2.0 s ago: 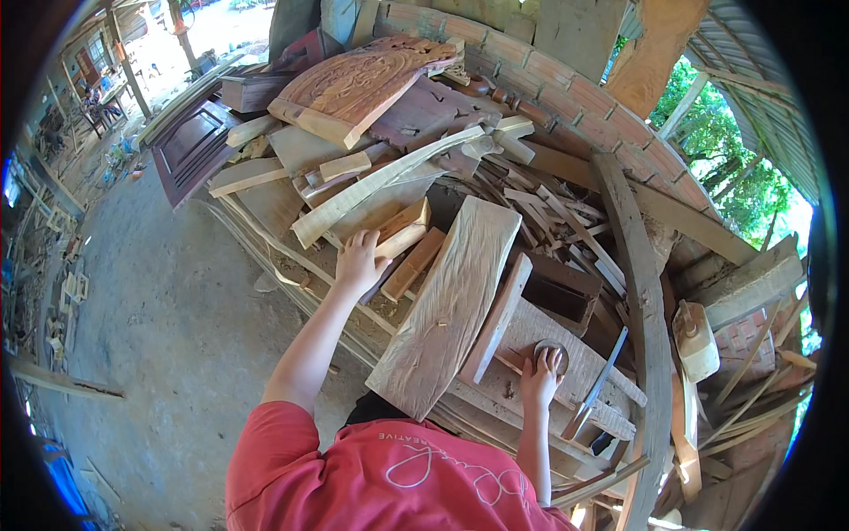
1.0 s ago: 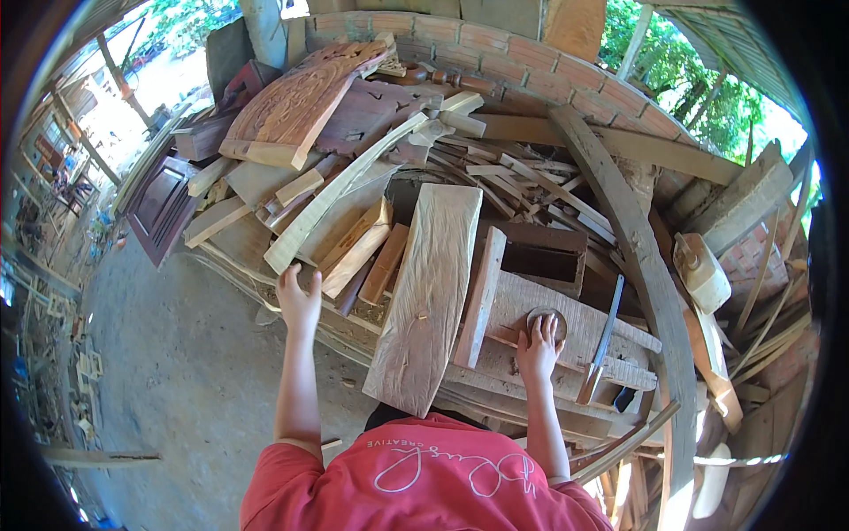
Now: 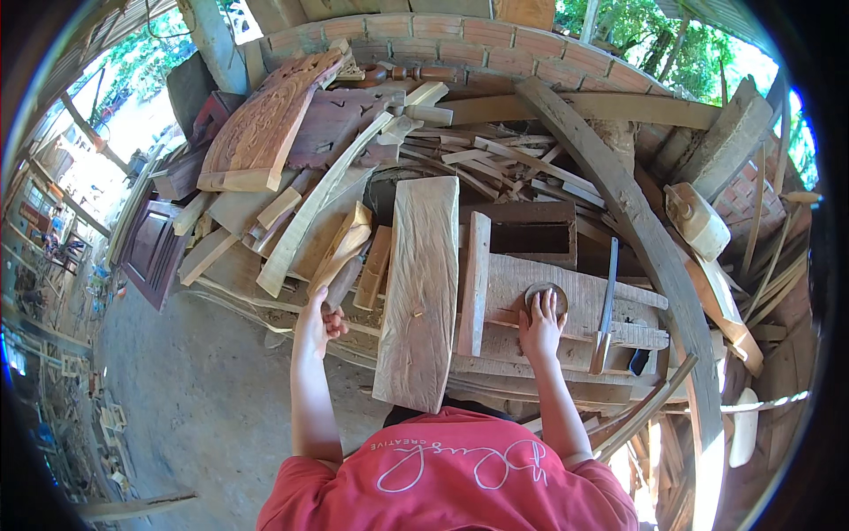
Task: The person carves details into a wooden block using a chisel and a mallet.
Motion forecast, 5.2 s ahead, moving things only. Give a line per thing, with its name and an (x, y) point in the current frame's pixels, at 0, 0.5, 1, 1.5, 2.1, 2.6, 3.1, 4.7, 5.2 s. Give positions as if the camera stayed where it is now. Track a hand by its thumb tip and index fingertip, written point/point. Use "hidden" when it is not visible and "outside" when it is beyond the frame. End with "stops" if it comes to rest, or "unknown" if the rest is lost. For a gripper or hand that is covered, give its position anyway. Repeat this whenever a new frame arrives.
wood-handled chisel: (342, 284) (355, 279) (444, 295) (516, 270) (557, 248) (485, 214) (506, 217) (481, 196) (476, 210)
pointed wooden block with carved recess: (341, 247) (343, 257) (343, 257) (346, 253) (417, 266) (439, 286) (446, 279) (444, 283) (433, 287)
left hand: (323, 286)/(337, 312) (333, 326)/(344, 344) (351, 299)/(331, 279) (345, 293)/(313, 274) (408, 315)/(376, 285) (416, 328)/(400, 279) (465, 297)/(447, 253) (466, 297)/(451, 252) (493, 208)/(479, 188)
right hand: (523, 313)/(538, 296) (512, 295)/(540, 266) (438, 304)/(440, 278) (520, 244)/(524, 240) (579, 280)/(545, 230) (488, 193)/(478, 151) (514, 165)/(515, 141) (453, 163)/(470, 151) (469, 220)/(494, 172)

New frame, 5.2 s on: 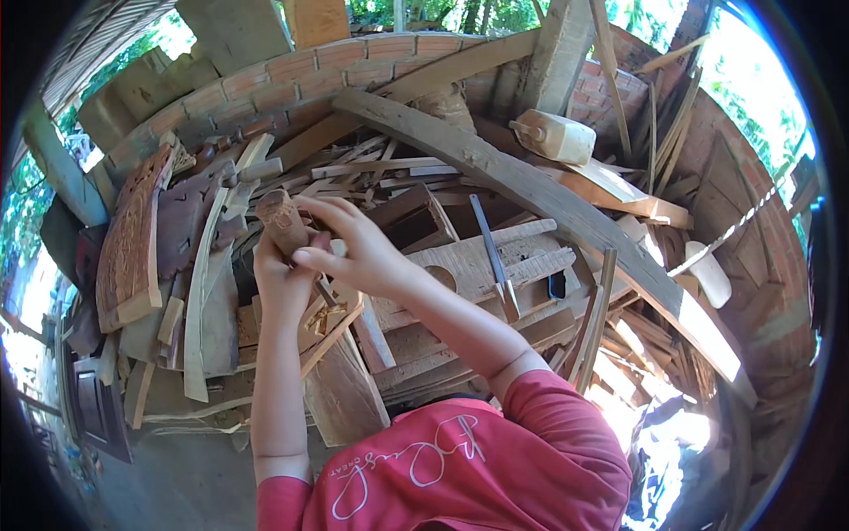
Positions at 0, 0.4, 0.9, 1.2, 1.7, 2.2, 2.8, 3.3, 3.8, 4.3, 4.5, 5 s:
wood-handled chisel: (299, 247) (297, 241) (323, 239) (333, 227) (328, 258) (327, 265) (284, 277) (289, 268) (287, 254) (313, 238) (326, 222) (308, 244)
long squared wooden mallet stick: (367, 325) (367, 325) (367, 325) (367, 325) (367, 325) (367, 325) (367, 325) (367, 325) (361, 306) (387, 309) (389, 316) (447, 216)
left hand: (319, 235)/(301, 224) (331, 229)/(318, 232) (347, 236)/(318, 220) (352, 241)/(310, 222) (275, 346)/(269, 366) (283, 354)/(266, 360) (251, 317)/(207, 226) (275, 223)/(275, 237) (297, 221)/(296, 238) (339, 216)/(318, 219) (351, 205)/(327, 203) (331, 229)/(314, 229)
right hand: (298, 258)/(304, 204) (443, 247)/(442, 237) (350, 289)/(345, 242) (329, 272)/(323, 236) (318, 285)/(318, 272) (320, 284)/(317, 275) (285, 308)/(296, 281) (382, 334)/(392, 319) (373, 352)/(379, 350) (403, 364)/(422, 323) (417, 356)/(428, 322) (495, 277)/(505, 236)

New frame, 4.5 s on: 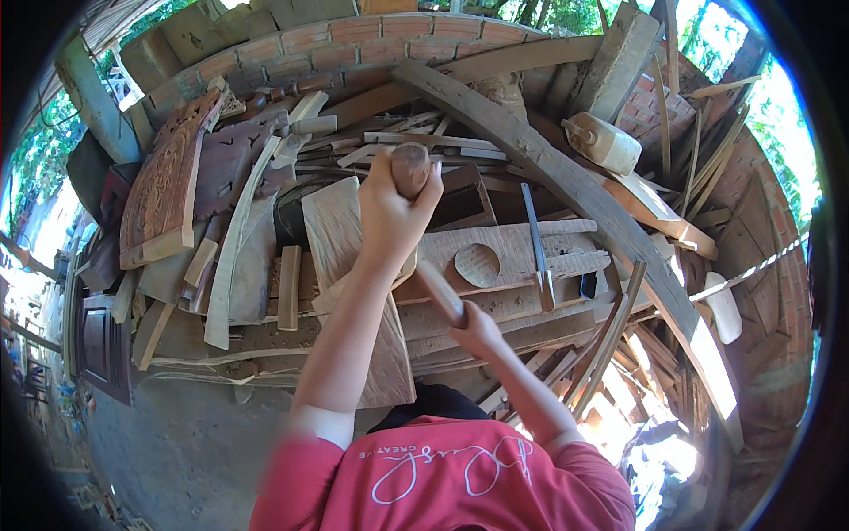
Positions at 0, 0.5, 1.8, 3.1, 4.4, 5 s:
wood-handled chisel: (410, 179) (390, 197) (409, 199) (416, 197) (437, 237) (399, 228)
pointed wooden block with carved recess: (378, 272) (380, 284) (375, 288) (350, 303) (413, 320) (402, 312)
long squared wooden mallet stick: (435, 285) (510, 205) (654, 168) (474, 146) (486, 244) (489, 257)
left hand: (438, 167)/(414, 161) (417, 187)/(399, 183) (433, 195)/(414, 191) (436, 197)/(419, 186) (457, 235)/(442, 229) (418, 213)/(404, 216)
right hand: (452, 329)/(467, 298) (546, 263)/(559, 227) (592, 205)/(547, 154) (587, 232)/(578, 165) (493, 291)/(511, 278) (407, 324)/(396, 286)

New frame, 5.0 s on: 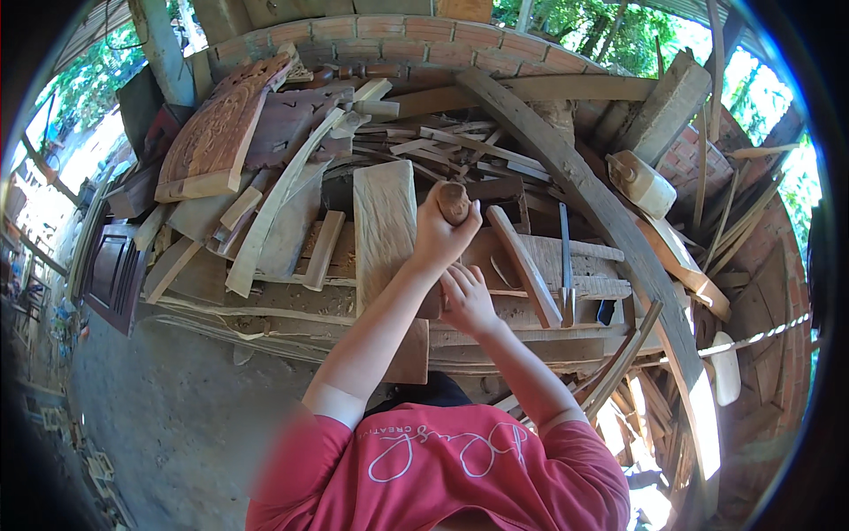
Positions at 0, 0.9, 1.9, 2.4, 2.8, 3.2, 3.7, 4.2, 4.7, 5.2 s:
wood-handled chisel: (452, 208) (354, 152) (366, 177) (363, 169) (343, 197) (328, 207) (327, 213) (340, 203) (354, 194) (370, 167)
pointed wooden block with carved recess: (432, 295) (389, 251) (387, 241) (385, 242) (378, 245) (376, 252) (375, 253) (381, 255) (387, 256) (391, 255)
left hand: (472, 199)/(459, 199) (385, 137)/(373, 143) (402, 168)/(391, 173) (395, 152)/(387, 158) (335, 150)/(329, 155) (290, 162)/(287, 170) (284, 169)/(284, 176) (318, 156)/(315, 168) (340, 148)/(339, 166) (397, 151)/(377, 154)
right hand: (434, 308)/(434, 267) (377, 309)/(363, 285) (499, 292)/(498, 291) (506, 292)/(506, 291) (530, 285)/(528, 286) (543, 287)/(541, 288) (541, 287)/(541, 287) (553, 284)/(552, 285) (539, 275)/(549, 272) (524, 292)/(546, 279)

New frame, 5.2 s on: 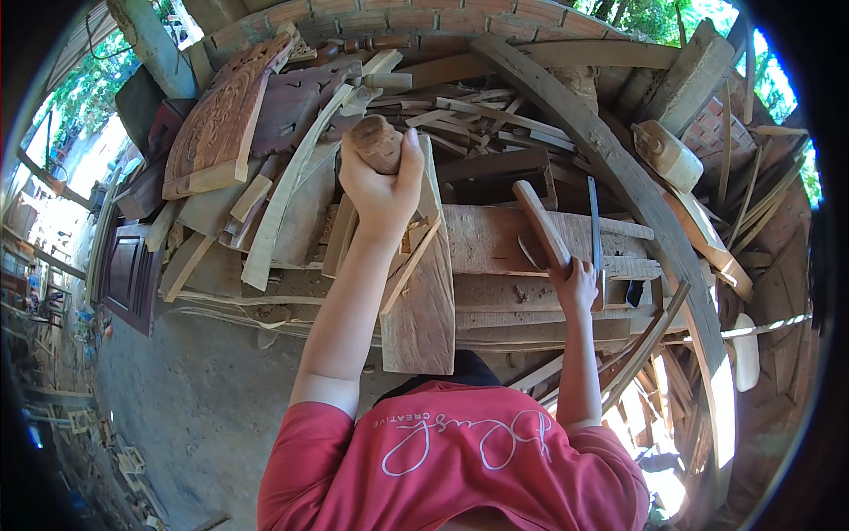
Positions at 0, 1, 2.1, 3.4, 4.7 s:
wood-handled chisel: (381, 153) (438, 141) (434, 138) (432, 140) (400, 131)
long squared wooden mallet stick: (547, 236) (496, 103) (462, 89) (467, 82) (533, 238)
left hand: (410, 133)/(388, 138) (461, 145)/(435, 127) (453, 143)/(428, 125) (453, 145)/(433, 130) (428, 136)/(405, 116)
right hand: (551, 272)/(574, 258) (583, 179)/(592, 127) (564, 161)/(558, 97) (556, 179)/(548, 118) (454, 174)/(475, 105)

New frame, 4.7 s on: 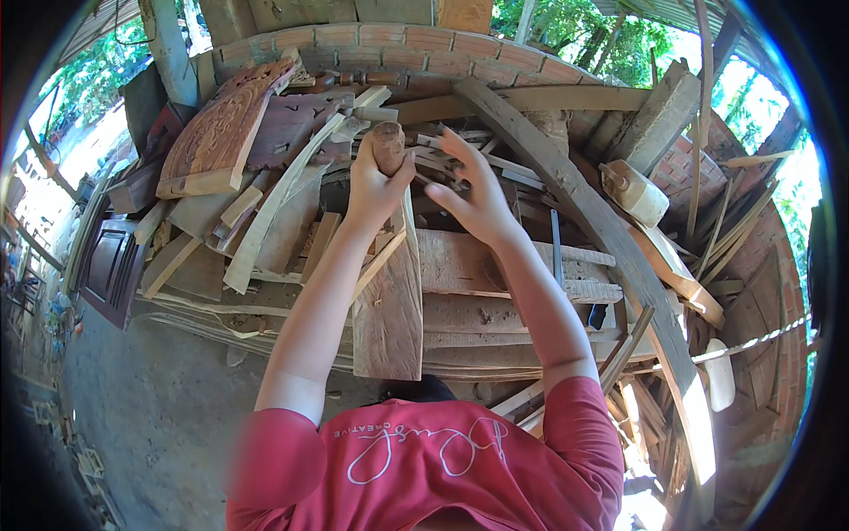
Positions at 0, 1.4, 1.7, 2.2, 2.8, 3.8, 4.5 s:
wood-handled chisel: (389, 153) (396, 150) (389, 161) (425, 167) (403, 177) (418, 178) (439, 174)
pointed wooden block with carved recess: (382, 255) (379, 243) (381, 243) (376, 236) (393, 246) stops
left hand: (411, 158)/(394, 141) (394, 257)/(366, 229) (394, 257)/(367, 230) (389, 253)/(362, 227) (408, 264)/(381, 232) stops
right hand: (430, 190)/(453, 135) (383, 90)/(389, 105) (386, 108)/(385, 121) (446, 102)/(450, 113) (389, 127)/(399, 138) (401, 144)/(408, 146) (442, 114)/(447, 122)

